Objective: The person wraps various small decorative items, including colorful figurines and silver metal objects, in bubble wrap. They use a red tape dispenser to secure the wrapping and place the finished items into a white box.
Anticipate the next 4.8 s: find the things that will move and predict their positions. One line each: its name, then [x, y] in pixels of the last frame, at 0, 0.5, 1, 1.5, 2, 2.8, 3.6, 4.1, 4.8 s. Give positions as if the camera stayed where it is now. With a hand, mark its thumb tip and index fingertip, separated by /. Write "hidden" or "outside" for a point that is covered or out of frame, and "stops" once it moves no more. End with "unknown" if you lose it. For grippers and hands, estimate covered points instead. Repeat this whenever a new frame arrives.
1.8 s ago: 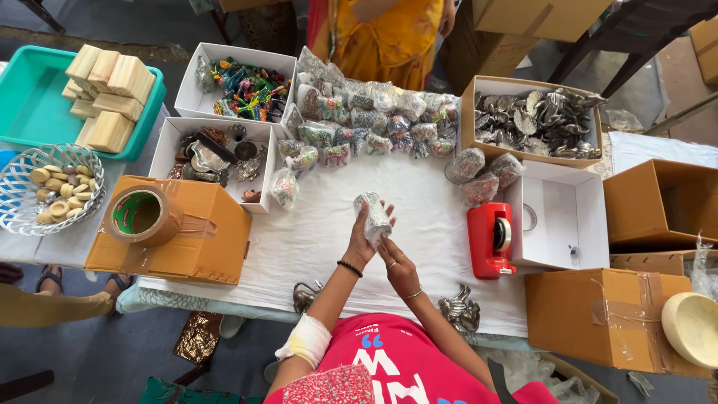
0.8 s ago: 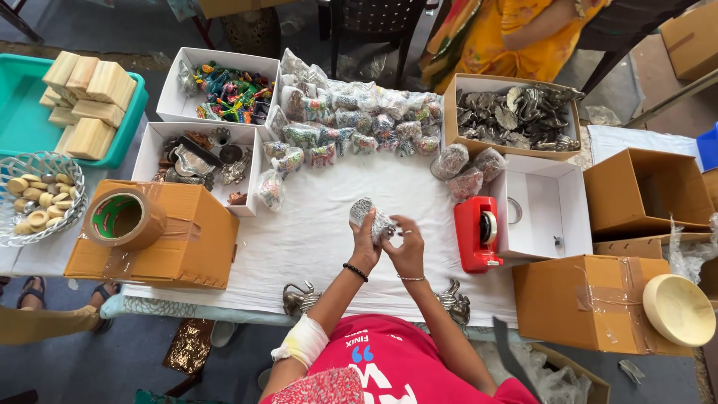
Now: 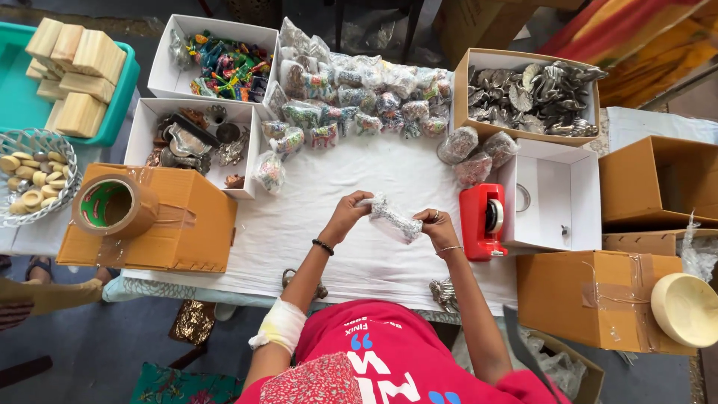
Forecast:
silver metal candle holder: [393, 218] [393, 234] [392, 232] [381, 222] [372, 219] [379, 215] [389, 212] [397, 211] [399, 202]
clear bubble wrap sheet: [393, 221] [392, 236] [392, 235] [381, 225] [371, 219] [377, 217] [368, 218] [375, 217] [384, 218]
left hand: [371, 205]/[374, 198] [365, 235]/[374, 231] [372, 230]/[376, 216] [355, 220]/[362, 215] [365, 215]/[353, 201] [365, 212]/[364, 214] [350, 197]/[347, 199] [359, 226]/[360, 221] [375, 251]/[377, 250]
right hand: [415, 224]/[414, 219] [415, 232]/[410, 227] [409, 233]/[407, 229] [405, 234]/[402, 226] [387, 236]/[381, 233] [372, 218]/[388, 213] [386, 221]/[387, 219] [391, 217]/[393, 218] [396, 205]/[395, 207]

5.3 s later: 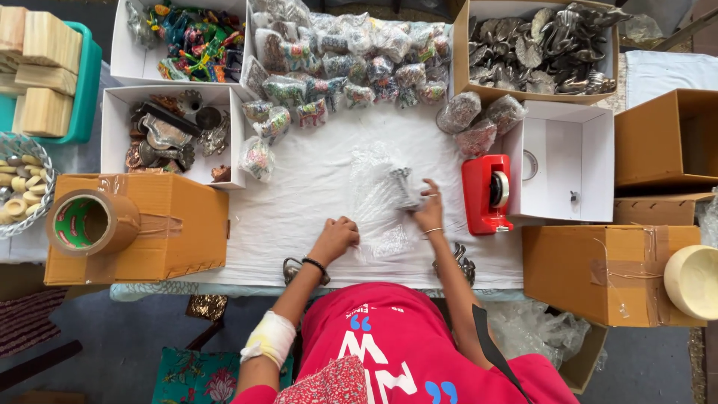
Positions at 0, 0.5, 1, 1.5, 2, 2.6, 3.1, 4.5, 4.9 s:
silver metal candle holder: [405, 189] [416, 182] [450, 179] [433, 214] [454, 172] [434, 191] [428, 225] [382, 180] [400, 181]
clear bubble wrap sheet: [379, 204] [393, 207] [397, 178] [382, 185] [364, 183] [365, 174] [361, 171] [343, 171] [347, 173]
left hand: [358, 244]/[357, 243] [379, 219]/[380, 207] [375, 226]/[375, 197] [380, 244]/[379, 225] [306, 159]/[354, 153] [352, 196]/[355, 195] [370, 200]/[361, 183] [331, 220]/[327, 208] [376, 223]/[374, 204]
right hand: [405, 211]/[423, 179] [409, 197]/[417, 182] [445, 185]/[457, 176] [439, 228]/[439, 212] [451, 173]/[441, 166] [435, 193]/[428, 187] [418, 221]/[420, 216] [373, 180]/[384, 175] [403, 176]/[397, 179]

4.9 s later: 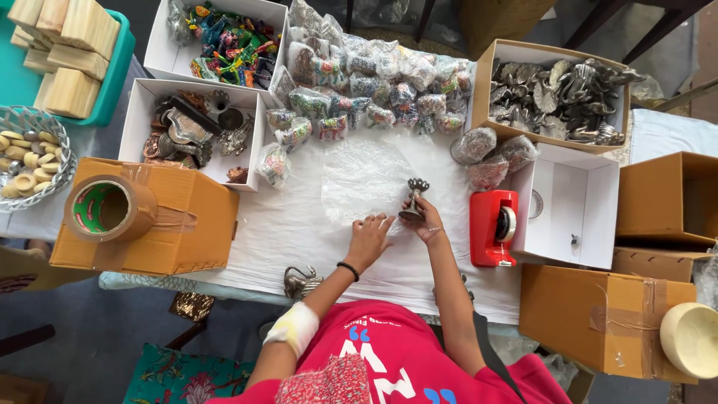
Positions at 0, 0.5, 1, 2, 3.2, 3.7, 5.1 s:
silver metal candle holder: [414, 200] [403, 210] [397, 203] [398, 199] [399, 201] [412, 231] [405, 271]
clear bubble wrap sheet: [365, 185] [371, 207] [375, 201] [373, 201] [380, 197] [402, 197] [408, 220]
left hand: [388, 238]/[388, 219] [384, 251]/[394, 243] [398, 236]/[391, 228] [381, 245]/[400, 222] [393, 211]/[389, 210] [396, 227]/[400, 227] [413, 229]/[416, 221]
right hand: [417, 195]/[411, 197] [401, 208]/[407, 203] [402, 194]/[409, 199] [409, 217]/[416, 194] [402, 215]/[407, 213] [425, 233]/[440, 198] [419, 272]/[424, 269]

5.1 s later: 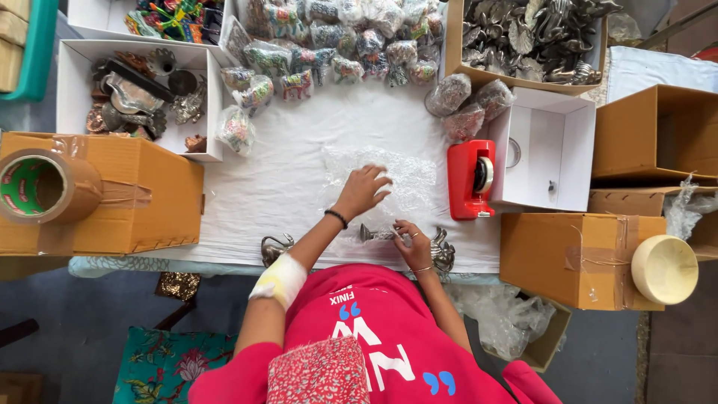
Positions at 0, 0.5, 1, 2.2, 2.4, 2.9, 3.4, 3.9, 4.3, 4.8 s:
silver metal candle holder: [380, 235] [377, 225] [381, 222] [382, 216] [382, 217] [377, 213] [380, 209] [387, 194] [386, 183] [377, 161]
clear bubble wrap sheet: [381, 182] [374, 189] [369, 183] [365, 178] [368, 178] [368, 176] [371, 172] [368, 168] [369, 162] [360, 151]
left hand: [387, 192]/[389, 183] [384, 136]/[375, 133] [388, 191]/[399, 173] [367, 220]/[368, 216] [367, 211]/[371, 205] [367, 222]/[374, 210] [366, 220]/[370, 201] [375, 205]/[378, 186] [380, 185]/[378, 180] [372, 181]/[379, 156]
right hand: [396, 235]/[400, 231] [395, 231]/[393, 221] [391, 222]/[395, 208] [395, 210]/[396, 209] [395, 204]/[397, 202] [386, 222]/[382, 208] [389, 217]/[387, 201] [385, 206]/[385, 188] [390, 198]/[389, 176] [387, 168]/[388, 159]

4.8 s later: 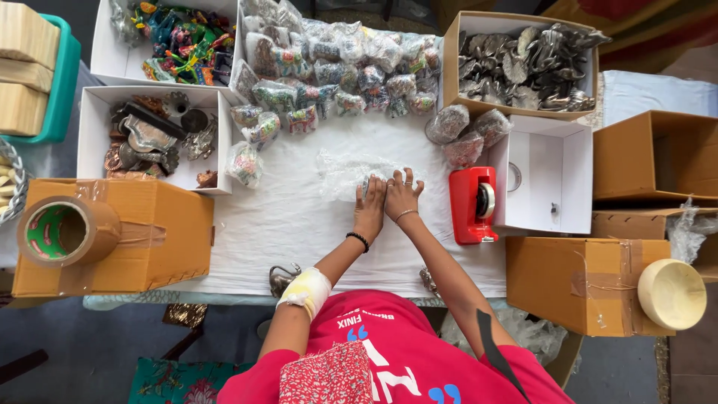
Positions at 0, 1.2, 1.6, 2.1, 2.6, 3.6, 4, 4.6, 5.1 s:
silver metal candle holder: [381, 185] [395, 142] [418, 150] [385, 196] [372, 207] [378, 197] [377, 198] [382, 195] [378, 200]
clear bubble wrap sheet: [365, 175] [387, 138] [419, 142] [383, 204] [371, 213] [377, 202] stops
left hand: [376, 204]/[383, 180] [389, 144]/[394, 127] [420, 150]/[419, 157] [386, 196]/[394, 199] [369, 203]/[382, 209] [378, 210]/[372, 196] [375, 204]/[379, 196] [384, 200]/[386, 194] [367, 194]/[379, 198]
right hand: [391, 191]/[392, 183] [417, 181]/[419, 148] [435, 224]/[431, 204] [499, 220]/[502, 217] [507, 235]/[506, 224] [381, 201]/[385, 209] [385, 208]/[402, 219] [398, 197]/[396, 195] [386, 196]/[387, 196]

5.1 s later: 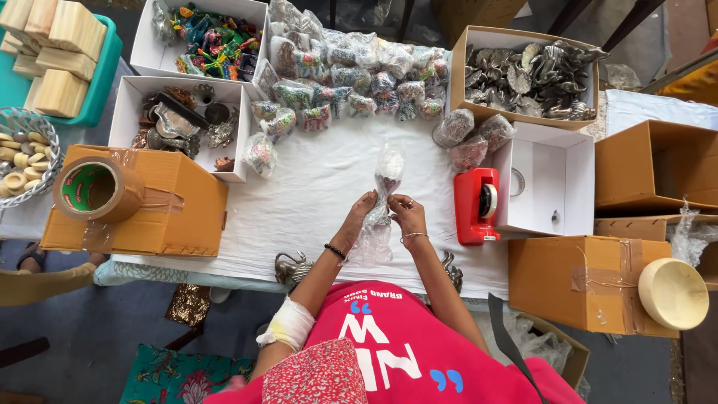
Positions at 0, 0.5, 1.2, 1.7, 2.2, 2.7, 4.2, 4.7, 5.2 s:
silver metal candle holder: [383, 200] [380, 206] [378, 215] [377, 218] [368, 209] [345, 190] [364, 197] [387, 217] [394, 214]
clear bubble wrap sheet: [381, 202] [377, 210] [384, 207] [378, 218] [368, 209] [359, 203] [366, 198] [387, 217] [394, 214]
left hand: [373, 192]/[384, 197] [373, 203]/[376, 200] [378, 223]/[381, 210] [374, 227]/[379, 213] [366, 221]/[368, 210] [344, 190]/[323, 172] [368, 194]/[356, 186] [381, 212]/[386, 211] [395, 212]/[387, 198]
right hand: [390, 197]/[390, 198] [384, 206]/[382, 200] [394, 215]/[395, 181] [393, 221]/[384, 215] [384, 197]/[379, 188] [397, 230]/[407, 203] [385, 214]/[391, 210] [390, 215]/[396, 216] [504, 230]/[505, 228]

